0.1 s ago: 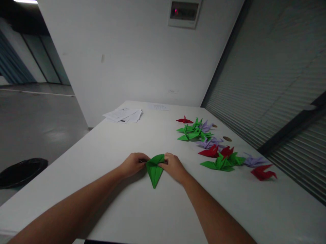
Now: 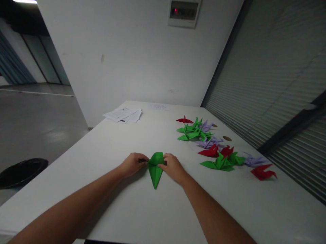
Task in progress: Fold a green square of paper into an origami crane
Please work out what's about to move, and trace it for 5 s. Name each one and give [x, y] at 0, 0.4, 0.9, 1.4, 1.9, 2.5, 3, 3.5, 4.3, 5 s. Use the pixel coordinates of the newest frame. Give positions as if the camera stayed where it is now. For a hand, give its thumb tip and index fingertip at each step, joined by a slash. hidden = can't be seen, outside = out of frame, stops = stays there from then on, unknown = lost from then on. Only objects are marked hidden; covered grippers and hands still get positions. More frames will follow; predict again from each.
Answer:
left hand: [146, 164]/[150, 164] [145, 158]/[147, 160] [156, 188]/[154, 187] [156, 191]/[156, 190] [156, 192]/[155, 192] [155, 192]/[155, 192] [155, 192]/[155, 192] [155, 192]/[155, 192] [154, 191]/[155, 192] [154, 190]/[159, 190]
right hand: [159, 165]/[161, 168] [159, 166]/[161, 167] [158, 166]/[161, 167] [160, 158]/[163, 163] [161, 154]/[161, 158] [161, 155]/[163, 159] [161, 159]/[164, 163] [161, 164]/[167, 168] [163, 170]/[167, 172] [162, 171]/[168, 170]

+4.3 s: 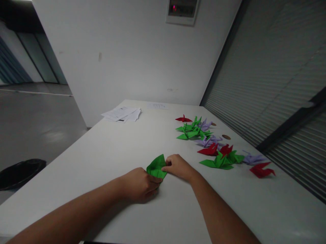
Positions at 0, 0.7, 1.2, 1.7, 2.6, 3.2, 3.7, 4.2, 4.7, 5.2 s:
left hand: [153, 191]/[155, 191] [154, 189]/[159, 189] [148, 162]/[146, 165] [146, 165]/[149, 159] [146, 168]/[149, 170] [151, 175]/[154, 176] [147, 192]/[155, 184] [145, 199]/[154, 187] [148, 203]/[145, 201] [148, 206]/[151, 204]
right hand: [163, 169]/[167, 171] [162, 170]/[167, 169] [158, 167]/[161, 166] [157, 167]/[160, 167] [156, 168]/[159, 169] [159, 166]/[165, 166] stops

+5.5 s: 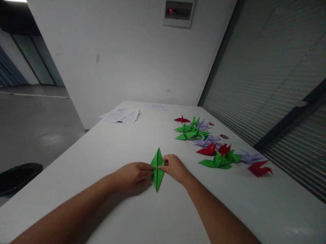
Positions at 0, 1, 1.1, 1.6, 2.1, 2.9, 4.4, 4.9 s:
partly folded green origami paper: [157, 169] [158, 171] [157, 173] [157, 175] [157, 176] stops
left hand: [148, 183]/[155, 179] [146, 195]/[153, 189] [146, 189]/[154, 186] [149, 183]/[156, 169] [152, 174]/[157, 162] [152, 177]/[156, 159] stops
right hand: [159, 167]/[165, 167] [159, 169]/[164, 167] [159, 170]/[164, 168] [158, 172]/[163, 168] [158, 173]/[163, 169] [158, 175]/[163, 169] [159, 176]/[163, 169] [160, 174]/[164, 175]

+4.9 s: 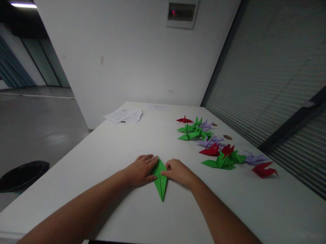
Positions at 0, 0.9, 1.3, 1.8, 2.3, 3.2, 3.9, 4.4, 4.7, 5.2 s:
partly folded green origami paper: [160, 178] [163, 168] [159, 160] [154, 159] [156, 162] [160, 172] [161, 175] stops
left hand: [155, 179]/[160, 160] [155, 168]/[160, 167] [155, 159]/[158, 154] [154, 162]/[153, 155] [154, 164]/[153, 155] [150, 168]/[153, 159] [156, 176]/[160, 180] [155, 176]/[160, 178] stops
right hand: [163, 173]/[167, 174] [166, 160]/[168, 162] [162, 162]/[157, 155] [161, 166]/[151, 161] [165, 156]/[161, 154] [163, 170]/[161, 160] [162, 174]/[156, 170] [164, 171]/[157, 165] stops

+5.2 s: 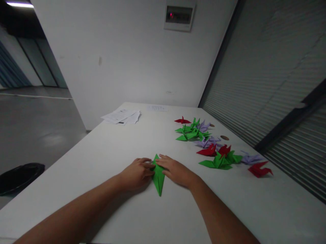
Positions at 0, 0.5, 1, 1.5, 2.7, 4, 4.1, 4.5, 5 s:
left hand: [150, 176]/[156, 177] [148, 174]/[155, 175] [149, 173]/[154, 176] [152, 175]/[159, 170] [148, 173]/[151, 174] [146, 179]/[150, 170] [145, 178]/[150, 169] [144, 177]/[150, 170] [143, 176]/[149, 169]
right hand: [162, 172]/[153, 165] [166, 171]/[159, 170] [165, 174]/[159, 173] [164, 177]/[159, 177] [165, 177]/[158, 175] stops

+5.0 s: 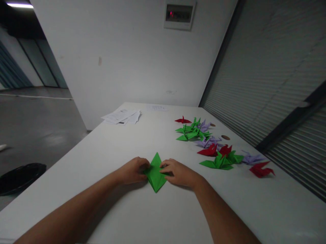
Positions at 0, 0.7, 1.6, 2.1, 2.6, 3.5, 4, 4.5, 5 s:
left hand: [143, 177]/[149, 170] [142, 176]/[149, 171] [143, 177]/[155, 163] [144, 173]/[153, 160] [146, 170]/[152, 161] [146, 169]/[151, 158] [147, 169]/[152, 159] stops
right hand: [166, 177]/[158, 175] [165, 177]/[158, 175] [164, 183]/[156, 168] [165, 174]/[155, 165] [162, 170]/[156, 162] [162, 169]/[159, 163] [163, 170]/[161, 165] [167, 179]/[160, 173] [163, 178]/[164, 176]

